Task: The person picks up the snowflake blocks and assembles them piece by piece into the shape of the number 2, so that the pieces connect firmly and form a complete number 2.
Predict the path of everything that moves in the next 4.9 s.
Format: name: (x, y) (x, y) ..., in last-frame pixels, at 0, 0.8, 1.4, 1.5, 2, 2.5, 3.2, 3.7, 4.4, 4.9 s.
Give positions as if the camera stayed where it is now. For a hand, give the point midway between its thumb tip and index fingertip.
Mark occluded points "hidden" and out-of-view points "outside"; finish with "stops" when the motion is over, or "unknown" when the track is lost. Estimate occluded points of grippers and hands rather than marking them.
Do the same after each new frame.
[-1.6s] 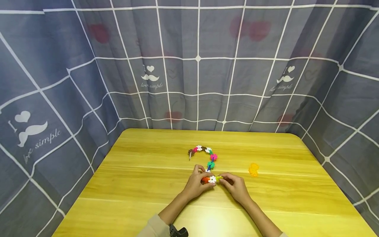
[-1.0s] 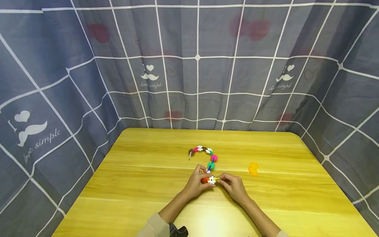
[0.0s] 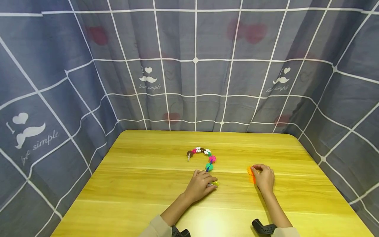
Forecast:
orange snowflake block: (250, 172) (250, 174) (228, 176) (222, 179) (219, 184) (217, 183) (215, 182) stops
orange snowflake block: (253, 168) (253, 168) (253, 168) (253, 168) (253, 168) (253, 168) (252, 171) (221, 179) stops
right hand: (253, 169) (249, 174) (231, 174) (225, 178) (221, 182) (218, 182) (250, 173) (222, 181) stops

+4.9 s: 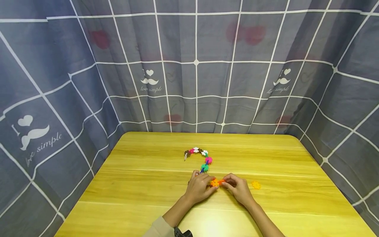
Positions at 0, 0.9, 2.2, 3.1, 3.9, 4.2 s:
multicolored snowflake block chain: (205, 168) (205, 168) (203, 169) (202, 169) (203, 170) (212, 166)
orange snowflake block: (256, 185) (257, 185) (223, 182) (220, 183) (221, 185) (230, 183)
left hand: (216, 185) (217, 185) (215, 184) (215, 184) (186, 184) (195, 178)
right hand: (222, 184) (257, 184) (224, 182) (220, 183) (220, 187) (228, 186)

